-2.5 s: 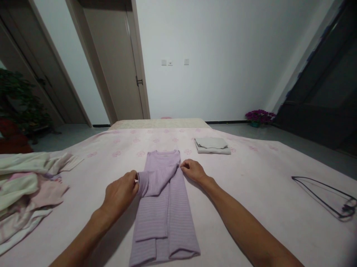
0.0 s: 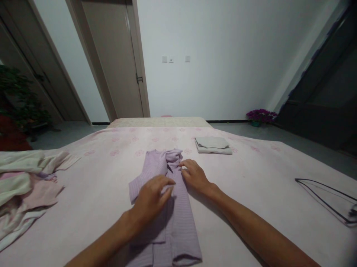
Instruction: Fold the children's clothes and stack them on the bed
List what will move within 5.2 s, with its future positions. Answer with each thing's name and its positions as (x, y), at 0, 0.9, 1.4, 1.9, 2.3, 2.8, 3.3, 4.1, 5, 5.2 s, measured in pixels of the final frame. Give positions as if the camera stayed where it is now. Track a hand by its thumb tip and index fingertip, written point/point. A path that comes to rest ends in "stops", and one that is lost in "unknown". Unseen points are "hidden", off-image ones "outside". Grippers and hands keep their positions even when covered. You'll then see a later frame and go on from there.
lilac ribbed children's top: (166, 194) (165, 195) (163, 197) (167, 198) (166, 195) (166, 197) (165, 197) (163, 199) stops
left hand: (171, 188)/(174, 185) (162, 166)/(163, 159) (175, 215)/(171, 221) (188, 212)/(191, 210) (200, 239)/(196, 206) (204, 242)/(201, 208) (193, 219)/(195, 213) (177, 180)/(176, 165) (188, 260)/(189, 255) (184, 264)/(191, 262)
right hand: (184, 170)/(179, 167) (184, 190)/(178, 178) (184, 215)/(176, 203) (206, 224)/(197, 200) (209, 225)/(201, 204) (208, 224)/(205, 217) (210, 238)/(197, 219) (194, 261)/(176, 233) (214, 266)/(199, 252) (217, 261)/(205, 251)

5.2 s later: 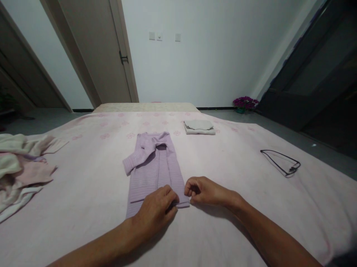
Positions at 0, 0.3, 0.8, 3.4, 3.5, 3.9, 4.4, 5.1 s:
left hand: (172, 207)/(177, 205) (170, 205)/(174, 205) (174, 207)/(175, 210) (173, 188)/(175, 188) (174, 186)/(177, 187) (176, 198)/(180, 195) (177, 203)/(181, 199) (183, 196)/(184, 174)

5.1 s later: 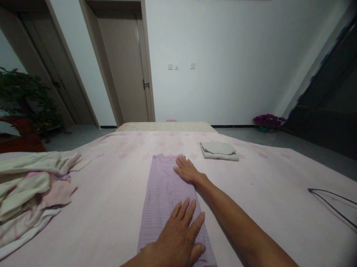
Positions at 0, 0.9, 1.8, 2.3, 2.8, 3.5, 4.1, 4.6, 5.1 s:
left hand: (206, 253)/(205, 216) outside/(210, 255) outside outside (139, 213)/(141, 216) (150, 247)/(153, 247) (169, 257)/(173, 255) (168, 250)/(171, 253) (167, 248)/(169, 253)
right hand: (174, 168)/(176, 160) (179, 196)/(176, 180) (190, 256)/(184, 239) (201, 244)/(189, 246) (201, 253)/(184, 244) (193, 211)/(187, 211) (191, 201)/(187, 202) (172, 182)/(168, 180) (172, 174)/(170, 173)

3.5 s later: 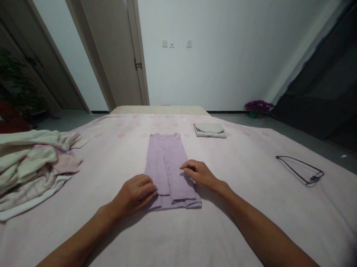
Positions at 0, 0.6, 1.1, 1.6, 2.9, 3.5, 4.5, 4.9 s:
left hand: (154, 191)/(156, 192) (168, 197)/(171, 196) (167, 194)/(169, 196) (166, 193)/(168, 196) (170, 197)/(175, 195) (169, 197)/(175, 194) (177, 165)/(176, 152) (163, 159)/(166, 152)
right hand: (186, 170)/(181, 170) (185, 164)/(181, 166) (169, 153)/(166, 152) (169, 147)/(167, 147) (180, 139)/(178, 138) (179, 141)/(177, 137) (179, 138)/(179, 133) (170, 162)/(168, 151)

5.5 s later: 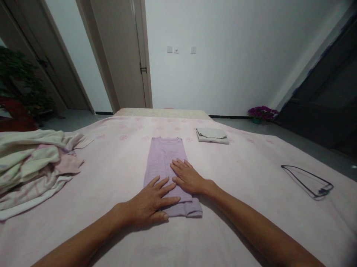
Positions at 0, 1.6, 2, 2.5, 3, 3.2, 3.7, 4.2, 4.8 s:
lilac ribbed children's top: (169, 171) (168, 171) (168, 167) (168, 156) stops
left hand: (167, 221)/(180, 200) (145, 199)/(153, 198) (145, 180)/(151, 180) (152, 151)/(151, 153) (153, 152)/(154, 150) (150, 149)/(150, 148) (150, 153)/(149, 150) (143, 169)/(151, 155) (148, 161)/(154, 153)
right hand: (174, 178)/(170, 165) (192, 193)/(180, 190) (190, 181)/(181, 176) unknown

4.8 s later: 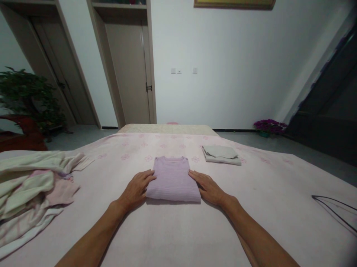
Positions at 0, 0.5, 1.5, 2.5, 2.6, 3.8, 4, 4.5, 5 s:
lilac ribbed children's top: (172, 179) (168, 179) (166, 173) (165, 174) (165, 174) (169, 162) (173, 178) stops
left hand: (150, 188)/(157, 179) (149, 183)/(153, 181) (150, 177)/(143, 167) (160, 174)/(157, 166) unknown
right hand: (195, 187)/(189, 174) (192, 196)/(185, 175) (184, 173)/(187, 164) (170, 169)/(171, 162) (174, 168)/(174, 160) (189, 165)/(187, 161) (197, 176)/(191, 177) (200, 174)/(189, 166) (196, 179)/(189, 176)

